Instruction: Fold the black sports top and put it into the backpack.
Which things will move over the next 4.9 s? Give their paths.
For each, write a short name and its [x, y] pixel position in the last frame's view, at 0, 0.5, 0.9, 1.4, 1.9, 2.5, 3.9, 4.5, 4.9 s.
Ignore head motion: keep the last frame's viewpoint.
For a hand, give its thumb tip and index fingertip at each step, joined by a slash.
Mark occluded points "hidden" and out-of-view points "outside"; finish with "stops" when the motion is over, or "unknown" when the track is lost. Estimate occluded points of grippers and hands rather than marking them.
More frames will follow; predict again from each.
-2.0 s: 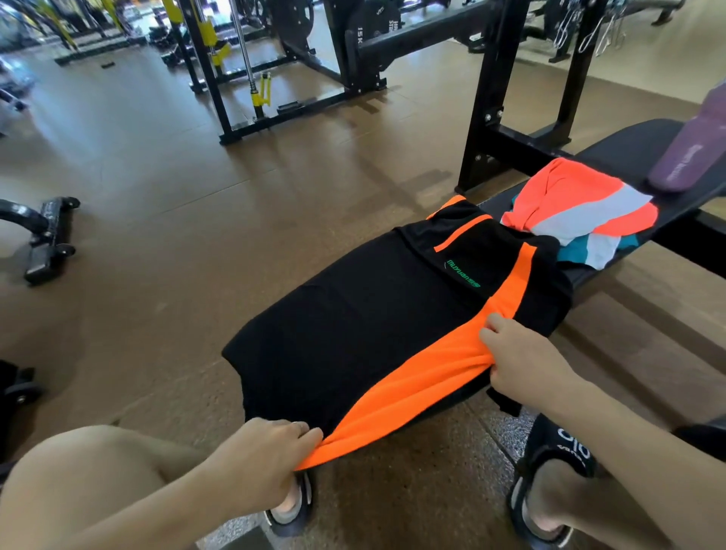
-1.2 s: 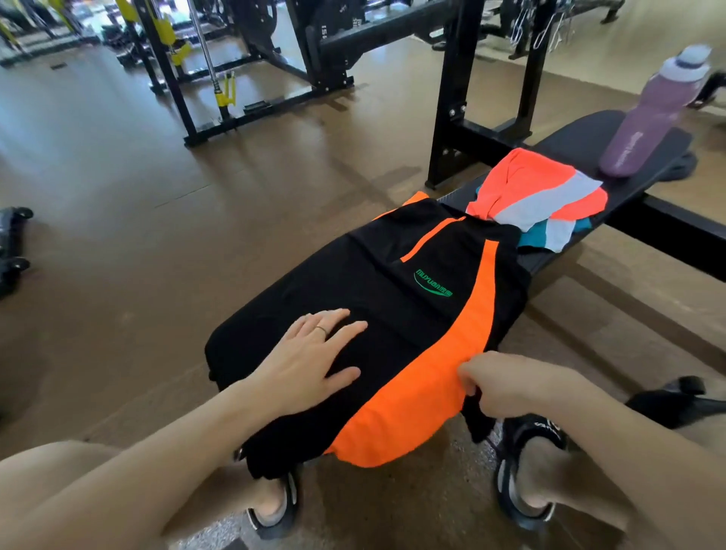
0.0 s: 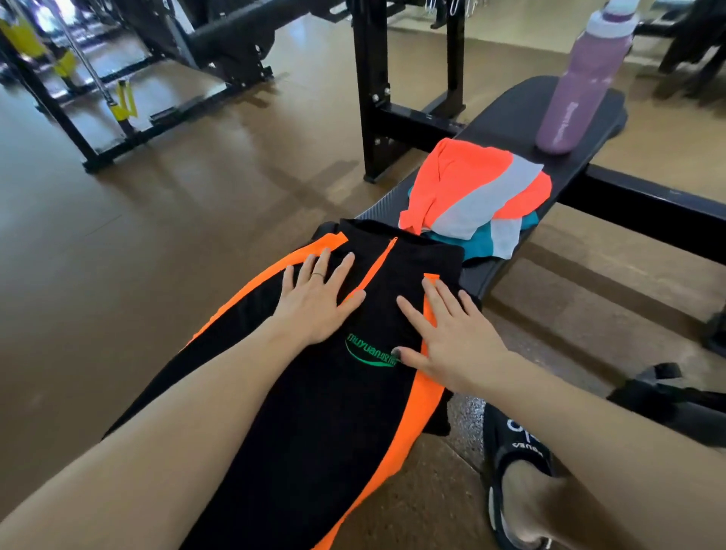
black sports top with orange stripes: [329, 386] [344, 362] [339, 361] [327, 356] [326, 355] [331, 348] [328, 352] [307, 360] [306, 409]
left hand: [362, 290]/[349, 253] [365, 232]/[354, 210] [357, 221]/[367, 210] [340, 199]/[339, 211] [375, 218]/[347, 224] [350, 201]/[353, 201] [373, 186]/[373, 188] [425, 344]/[407, 291] [523, 454]/[467, 407]
right hand: [396, 345]/[400, 292] [441, 274]/[446, 239] [460, 262]/[456, 254] [450, 258]/[458, 256] [447, 250]/[457, 261] [442, 243]/[452, 252] [479, 261]/[485, 252] [445, 325]/[469, 314] [474, 400]/[483, 401]

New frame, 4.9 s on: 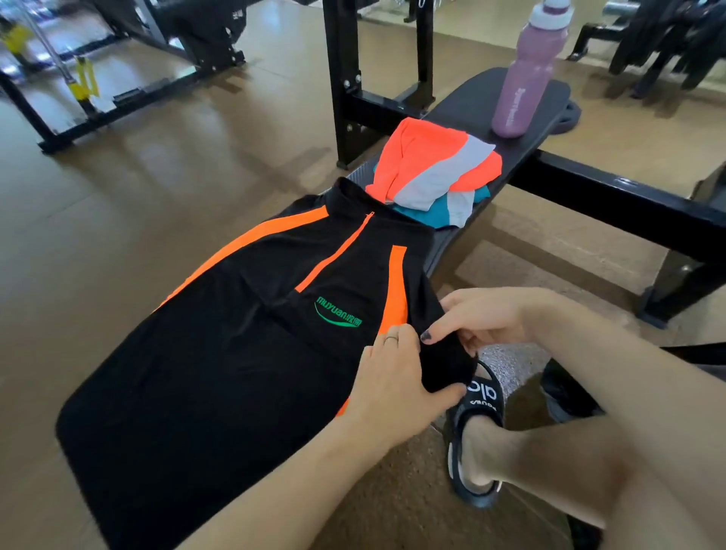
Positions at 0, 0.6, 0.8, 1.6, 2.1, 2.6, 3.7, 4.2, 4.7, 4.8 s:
black sports top with orange stripes: [272, 357] [263, 364] [263, 352] [249, 341] [259, 355] [254, 351] [222, 401] [266, 363] [261, 363] [261, 360]
left hand: [465, 387]/[420, 352] [378, 358]/[383, 361] [342, 366]/[363, 375] [175, 420]/[160, 378] [95, 481]/[140, 486] [143, 469]/[183, 474] [54, 449]/[31, 433] [208, 402]/[195, 360] [206, 384]/[186, 339] [222, 372]/[202, 333]
right hand: [424, 344]/[433, 346] [389, 295]/[387, 296] [390, 281]/[388, 282] [249, 419]/[232, 370] [201, 468]/[194, 424] [173, 458]/[164, 413] [179, 371]/[180, 333] [318, 280]/[315, 254] [312, 285]/[309, 257] [318, 276]/[317, 250]

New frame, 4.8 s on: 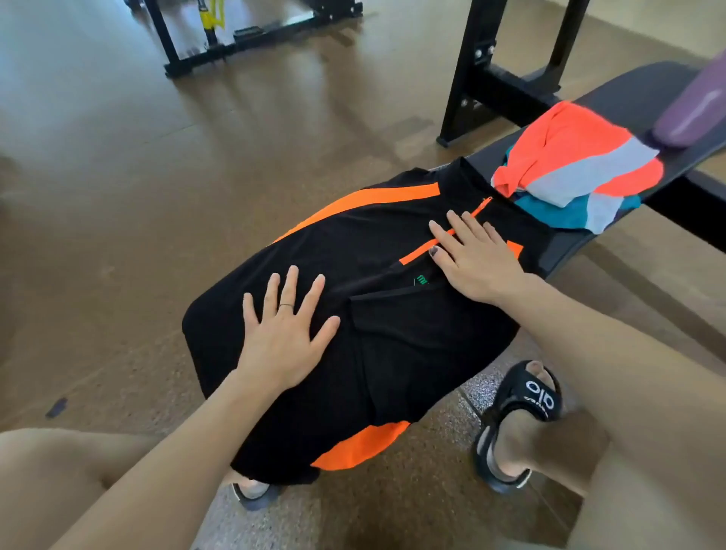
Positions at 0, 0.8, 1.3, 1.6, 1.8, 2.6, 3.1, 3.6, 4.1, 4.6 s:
black sports top with orange stripes: [363, 312] [371, 317] [365, 298] [364, 291] [359, 291] [363, 296] [362, 307] [363, 310] [374, 305] [397, 289]
left hand: [333, 313]/[318, 272] [384, 208]/[378, 179] [392, 177]/[414, 178] [394, 178]/[387, 174] [361, 180]/[354, 179] [309, 215]/[317, 211] [333, 291]/[321, 278] [340, 292]/[331, 273] [382, 308]/[367, 264] [418, 289]/[408, 245]
right hand: [436, 247]/[435, 220] [407, 220]/[410, 192] [414, 221]/[415, 197] [414, 221]/[415, 197] [416, 221]/[416, 197] [411, 219]/[414, 192] [397, 224]/[400, 197] [473, 217]/[483, 195] [505, 210]/[497, 194] [539, 191]/[535, 179]

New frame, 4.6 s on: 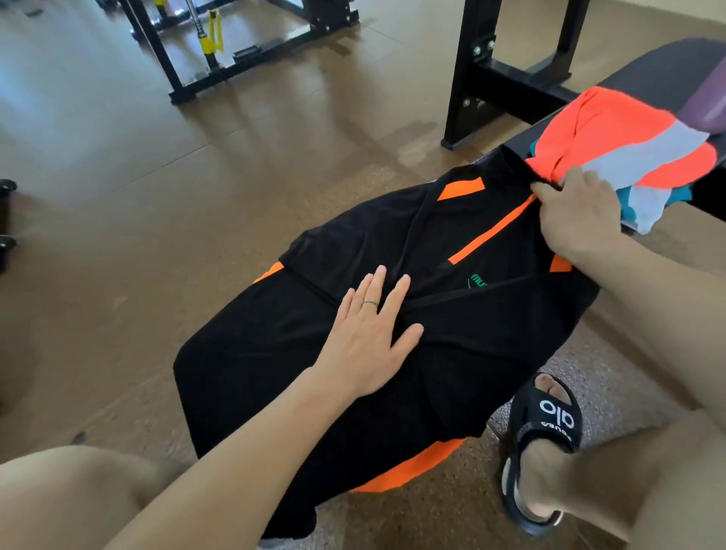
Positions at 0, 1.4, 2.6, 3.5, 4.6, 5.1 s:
black sports top with orange stripes: [397, 318] [360, 357] [309, 404] [340, 399] [346, 385] [347, 371]
left hand: [416, 323]/[403, 273] [195, 457]/[217, 455] [143, 433]/[163, 430] [196, 439]/[174, 395] [88, 405]/[89, 398] [90, 334]/[104, 320]
right hand: [549, 199]/[544, 185] [216, 525]/[218, 500] outside/[150, 537] [201, 464]/[182, 466] [276, 454]/[256, 455] [229, 442]/[253, 459]

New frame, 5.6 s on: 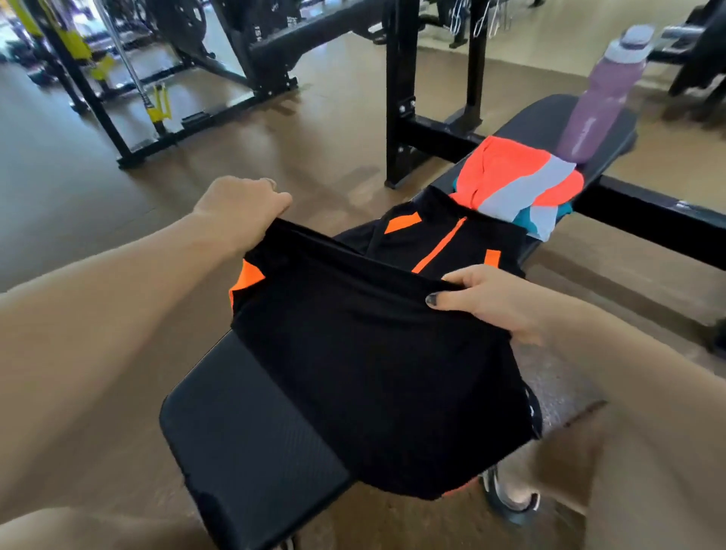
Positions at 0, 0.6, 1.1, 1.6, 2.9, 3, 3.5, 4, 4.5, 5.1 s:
black sports top with orange stripes: [386, 340] [406, 315] [413, 316] [414, 315] [410, 308] [407, 309] [415, 305] [419, 294] stops
left hand: [247, 216]/[267, 213] [387, 206]/[408, 200] [437, 245]/[439, 237] [449, 247]/[443, 254] [439, 228]/[441, 222] [424, 223]/[425, 223] [423, 204]/[405, 203] [422, 188]/[408, 184] [438, 185]/[423, 180] [403, 195]/[387, 178]
right hand: [428, 302]/[424, 310] [498, 273]/[502, 260] [487, 271]/[499, 279] [492, 262]/[515, 260] [498, 255]/[500, 250] [495, 259]/[488, 252] [509, 277]/[513, 279] [526, 257]/[535, 258] [541, 246]/[541, 246] [523, 224]/[532, 218]

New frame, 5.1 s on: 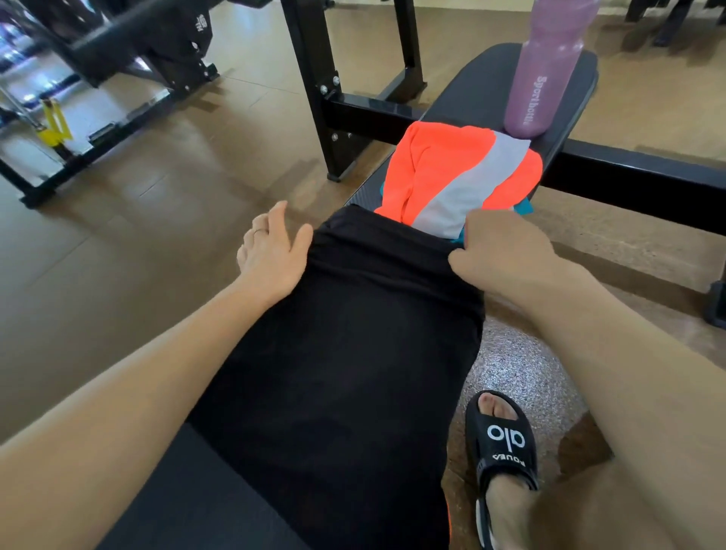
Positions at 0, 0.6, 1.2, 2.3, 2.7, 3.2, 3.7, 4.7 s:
black sports top with orange stripes: [340, 369] [335, 382] [307, 428] [300, 445] [131, 361] [204, 493] [259, 523] [285, 491]
left hand: [307, 226]/[286, 203] [243, 423]/[181, 421] [181, 473]/[187, 452] [137, 459]/[160, 441] outside outside outside [82, 487]/[86, 480]
right hand: [467, 247]/[477, 240] [382, 259]/[398, 240] [362, 286]/[357, 281] [339, 292]/[355, 268] [176, 140]/[186, 149] [395, 417]/[389, 399] [400, 423]/[402, 398] [332, 353]/[335, 306]

